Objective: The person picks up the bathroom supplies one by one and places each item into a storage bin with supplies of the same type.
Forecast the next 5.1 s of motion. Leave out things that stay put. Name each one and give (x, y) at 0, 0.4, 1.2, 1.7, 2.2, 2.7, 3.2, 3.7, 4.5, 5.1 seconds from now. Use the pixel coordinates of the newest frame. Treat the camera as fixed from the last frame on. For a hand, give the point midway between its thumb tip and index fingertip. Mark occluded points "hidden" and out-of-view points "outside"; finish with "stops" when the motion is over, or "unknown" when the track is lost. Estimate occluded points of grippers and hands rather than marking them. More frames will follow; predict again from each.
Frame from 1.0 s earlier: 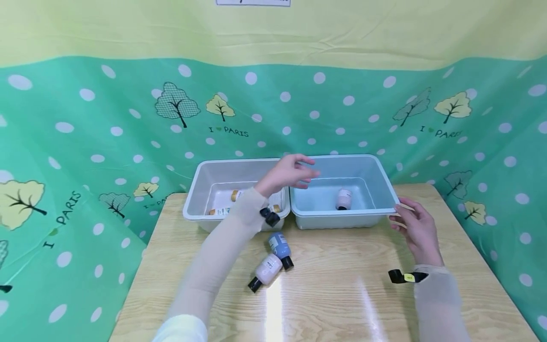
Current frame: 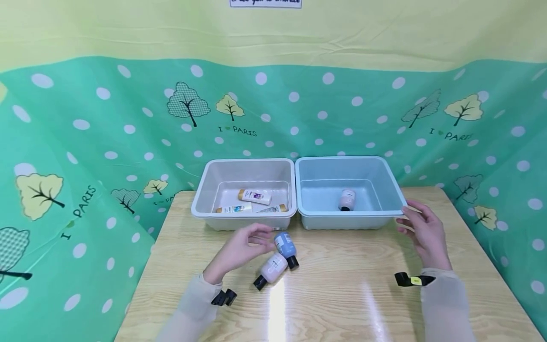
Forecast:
pale pink bottle with black cap: (273, 270) (273, 270) (272, 269) (271, 269) (271, 269) (274, 268) (281, 261) (291, 244) (309, 194) (332, 166)
left hand: (270, 240) (265, 255) (272, 265) (271, 267) (270, 265) (273, 263) (278, 255) (288, 238) (307, 189) (331, 160)

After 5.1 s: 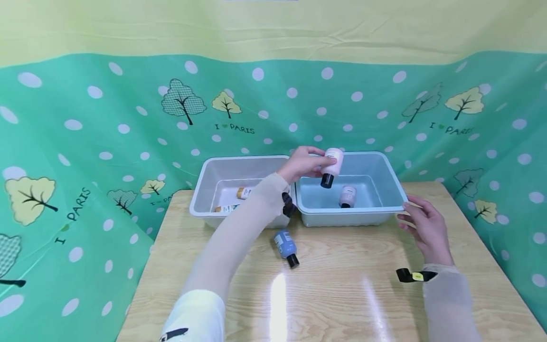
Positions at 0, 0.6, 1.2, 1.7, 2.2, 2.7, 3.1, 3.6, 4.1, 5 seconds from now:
pale pink bottle with black cap: (332, 165) (341, 163) (337, 169) (336, 191) stops
left hand: (330, 157) (341, 162) (336, 169) (329, 162) (321, 157) (291, 170) (272, 201) (263, 231) (267, 241) (283, 239)

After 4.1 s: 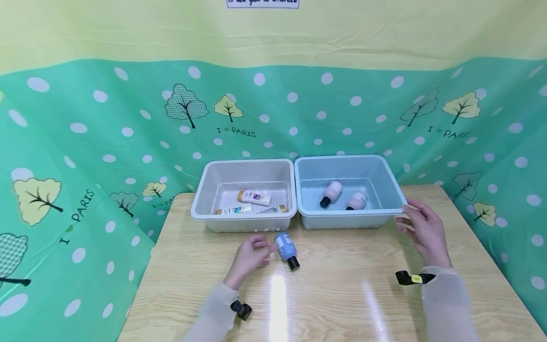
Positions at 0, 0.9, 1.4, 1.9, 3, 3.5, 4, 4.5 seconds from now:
blue bottle with black cap: (286, 249) (289, 249) (288, 250) (288, 253) (311, 228) (319, 190) (328, 166) (334, 168)
left hand: (267, 243) (284, 241) (282, 243) (282, 247) (304, 219) (314, 182) (324, 159) (330, 160)

